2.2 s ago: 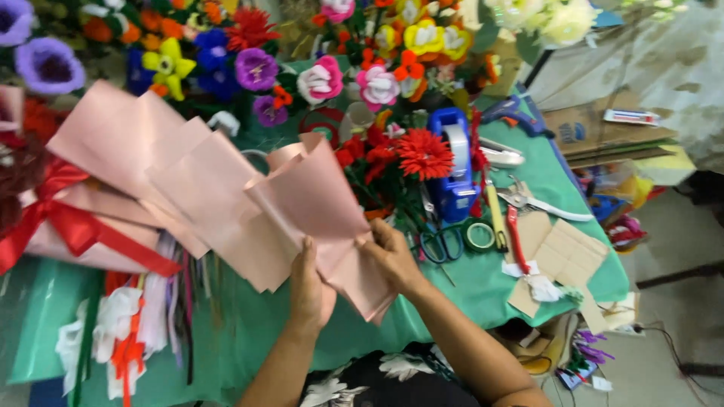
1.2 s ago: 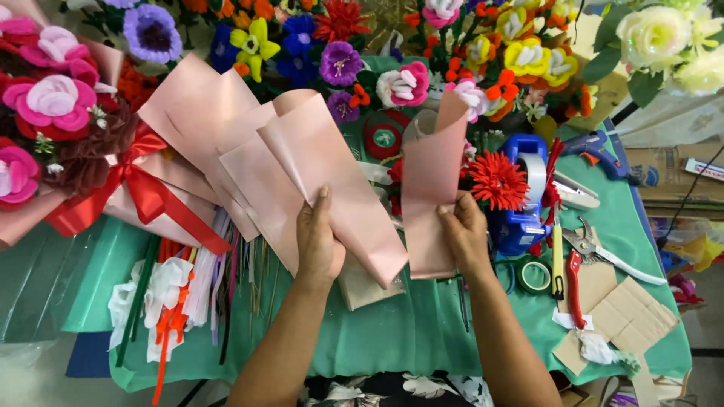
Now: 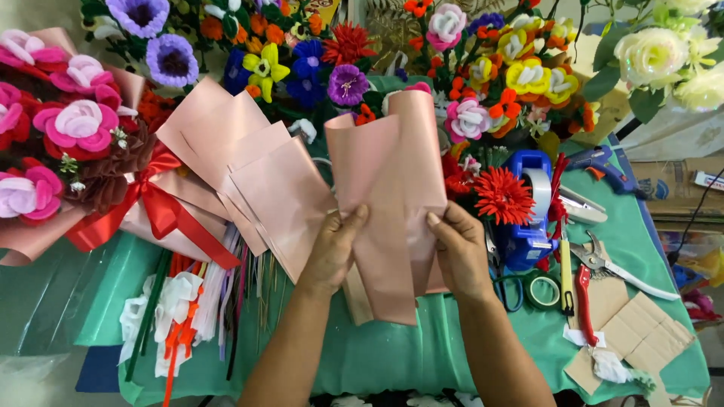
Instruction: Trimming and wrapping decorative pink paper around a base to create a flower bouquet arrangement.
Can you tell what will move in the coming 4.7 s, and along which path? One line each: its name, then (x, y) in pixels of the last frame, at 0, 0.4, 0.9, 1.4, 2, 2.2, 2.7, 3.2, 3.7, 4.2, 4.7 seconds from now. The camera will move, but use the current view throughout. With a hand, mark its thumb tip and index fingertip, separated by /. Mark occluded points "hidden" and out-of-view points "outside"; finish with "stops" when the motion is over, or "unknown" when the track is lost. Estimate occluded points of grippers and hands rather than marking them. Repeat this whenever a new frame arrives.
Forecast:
folded pink wrapping sheet: (436, 277) (436, 277) (436, 277) (436, 277) (436, 277) (436, 277) (436, 277) (436, 277) (415, 260) (405, 329) (405, 329)
folded pink wrapping sheet: (371, 215) (354, 229) (386, 234) (324, 279) (324, 279) (324, 279) (324, 279) (282, 272) (245, 268) stops
folded pink wrapping sheet: (419, 175) (453, 191) (438, 209) (392, 213) (331, 239) (329, 252) (289, 265) (269, 277) (282, 256) (277, 259) (292, 266)
cardboard-wrapped foam block: (358, 300) (358, 300) (358, 300) (358, 300) (358, 300) (358, 300) (358, 300) (358, 300) (348, 276) (351, 272) (372, 287)
left hand: (365, 204)/(376, 215) (349, 195)/(351, 193) (364, 199)/(324, 175) (383, 196)/(382, 196) (279, 207)/(296, 195) (251, 212)/(270, 185) (326, 277)/(313, 254) (265, 281)/(281, 264) (286, 251)/(293, 238) (276, 258)/(285, 243) (314, 260)/(314, 241)
right hand: (432, 217)/(425, 211) (464, 210)/(466, 186) (458, 230)/(454, 204) (421, 250)/(414, 234) (388, 270)/(391, 276) (393, 272)/(387, 274) (338, 330)/(335, 309) (327, 247)/(325, 217) (351, 244)/(346, 210) (350, 286)/(361, 231) (432, 281)/(390, 254)

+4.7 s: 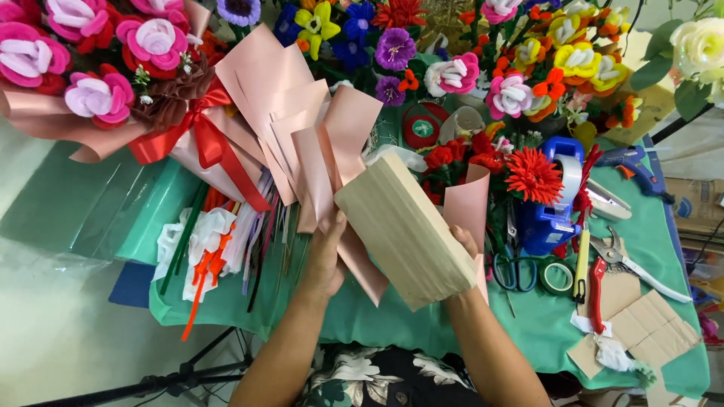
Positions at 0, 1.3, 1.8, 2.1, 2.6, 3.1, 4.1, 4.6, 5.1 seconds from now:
folded pink wrapping sheet: (326, 209) (331, 187) (341, 173) (360, 170) (327, 173) (320, 198) (329, 201) (329, 217) (322, 218)
cardboard-wrapped foam block: (405, 232) (407, 241) (403, 271) (399, 274) (437, 286) (414, 281) (402, 278) (407, 274) (408, 272)
left hand: (351, 203)/(347, 193) (386, 252)/(365, 195) (354, 197)/(375, 180) (361, 212)/(395, 200) (356, 206)/(365, 209) (364, 211)/(376, 208) (295, 176)/(299, 157) (279, 214)/(276, 167) (272, 231)/(261, 197)
right hand: (455, 245)/(416, 216) (423, 269)/(428, 212) (426, 297)/(424, 237) (426, 293)/(420, 237) (464, 302)/(439, 258) (444, 292)/(411, 256) (429, 297)/(421, 248) (439, 301)/(431, 246) (440, 300)/(440, 253)

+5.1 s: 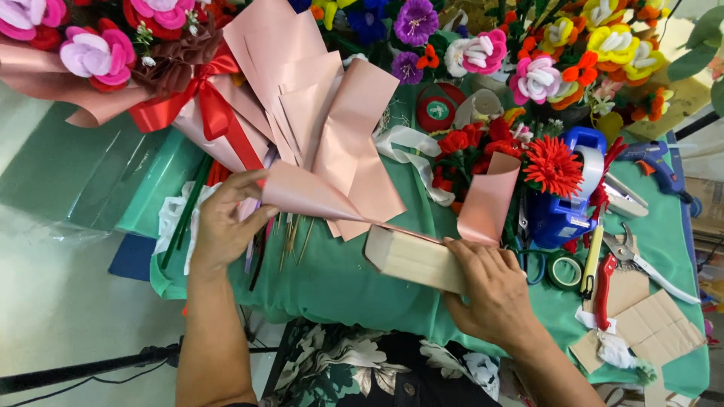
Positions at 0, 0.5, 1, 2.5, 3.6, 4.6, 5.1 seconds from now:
folded pink wrapping sheet: (328, 199) (337, 218) (329, 241) (246, 170) outside outside (258, 143)
cardboard-wrapped foam block: (419, 260) (403, 249) (399, 254) (395, 267) (401, 260) (412, 248) (387, 236)
left hand: (276, 209)/(265, 174) (313, 263)/(308, 252) (310, 242)/(300, 227) (283, 206)/(281, 192) (25, 103)/(32, 105) outside (311, 194)/(324, 178)
right hand: (444, 289)/(448, 242) (408, 277)/(388, 256) (406, 285)/(397, 266) (423, 275)/(390, 225) (428, 265)/(403, 230) (449, 255)/(418, 239) (395, 294)/(424, 231)

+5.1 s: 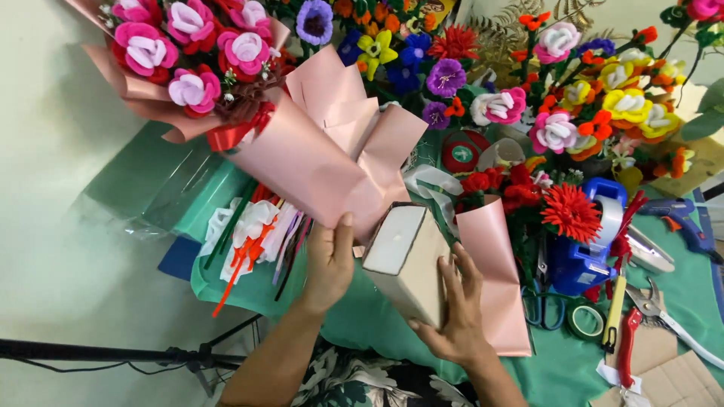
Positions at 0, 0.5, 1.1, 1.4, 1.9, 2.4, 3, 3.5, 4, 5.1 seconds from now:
folded pink wrapping sheet: (308, 170) (372, 165) (443, 197) (429, 207) (459, 222) (434, 207) (431, 216) (446, 225) (455, 210) (460, 214)
cardboard-wrapped foam block: (409, 262) (422, 263) (435, 276) (432, 281) (417, 285) (419, 287) (413, 284) (417, 287) (422, 287) (424, 288)
left hand: (346, 216)/(358, 205) (406, 300)/(399, 215) (428, 302)/(420, 235) (423, 309)/(415, 248) (413, 325)/(412, 245) (410, 317)/(410, 253) (409, 306)/(403, 246) (412, 308)/(410, 258) (416, 314)/(416, 264) (419, 315)/(415, 239)
right hand: (412, 319)/(444, 260) (399, 311)/(452, 272) (463, 310)/(492, 254) (495, 275)/(480, 202) (477, 262)/(455, 260) (525, 236)/(520, 169) (458, 195)/(459, 202) (474, 217)/(486, 227) (520, 232)/(519, 195) (447, 255)/(444, 240)

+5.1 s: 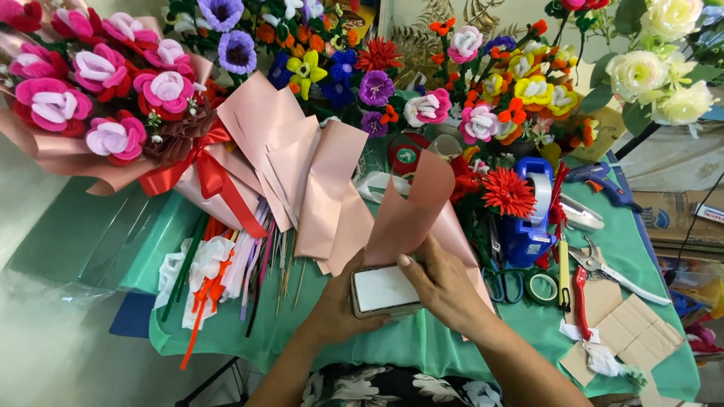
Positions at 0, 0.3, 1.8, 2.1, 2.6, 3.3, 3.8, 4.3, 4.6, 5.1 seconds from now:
folded pink wrapping sheet: (407, 215) (409, 225) (455, 296) (455, 284) (418, 103) (386, 149) (361, 163) (390, 189) (407, 196) (413, 208)
cardboard-wrapped foam block: (387, 292) (390, 288) (323, 243) (319, 246) (386, 239) (389, 256) (382, 268) (387, 275) (395, 280) (396, 280)
left hand: (388, 319)/(371, 246) (394, 314)/(378, 250) (379, 281)/(411, 270) (350, 267)/(381, 250) (383, 280)/(360, 206) (386, 284)/(376, 231) (368, 307)/(370, 241) (383, 301)/(376, 258) (386, 307)/(383, 265) (389, 305)/(387, 262)
right hand: (401, 256)/(397, 241) (408, 251)/(401, 210) (501, 283)/(518, 306) (553, 295)/(559, 292) (529, 285)/(522, 218) (402, 287)/(400, 239) (399, 294)/(400, 253) (417, 294)/(410, 238) (413, 260)/(394, 229) (429, 230)/(423, 220)

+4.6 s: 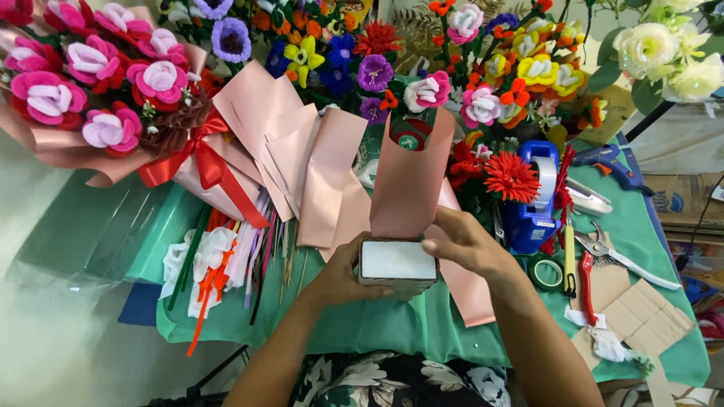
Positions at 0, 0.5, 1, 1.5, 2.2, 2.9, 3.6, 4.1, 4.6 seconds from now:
folded pink wrapping sheet: (408, 181) (415, 193) (415, 190) (415, 190) (404, 200) (418, 196) (417, 188) (371, 210) (317, 280)
cardboard-wrapped foam block: (397, 266) (399, 266) (399, 267) (400, 267) (401, 268) (402, 270) (402, 269) (394, 274) (414, 275)
right hand: (415, 245)/(395, 215) (431, 214)/(425, 205) (454, 197)/(460, 135) (471, 176)/(470, 167) (414, 198)/(416, 166) (495, 214)/(494, 162) (411, 297)/(416, 245) (408, 303)/(419, 255) (403, 303)/(410, 265)

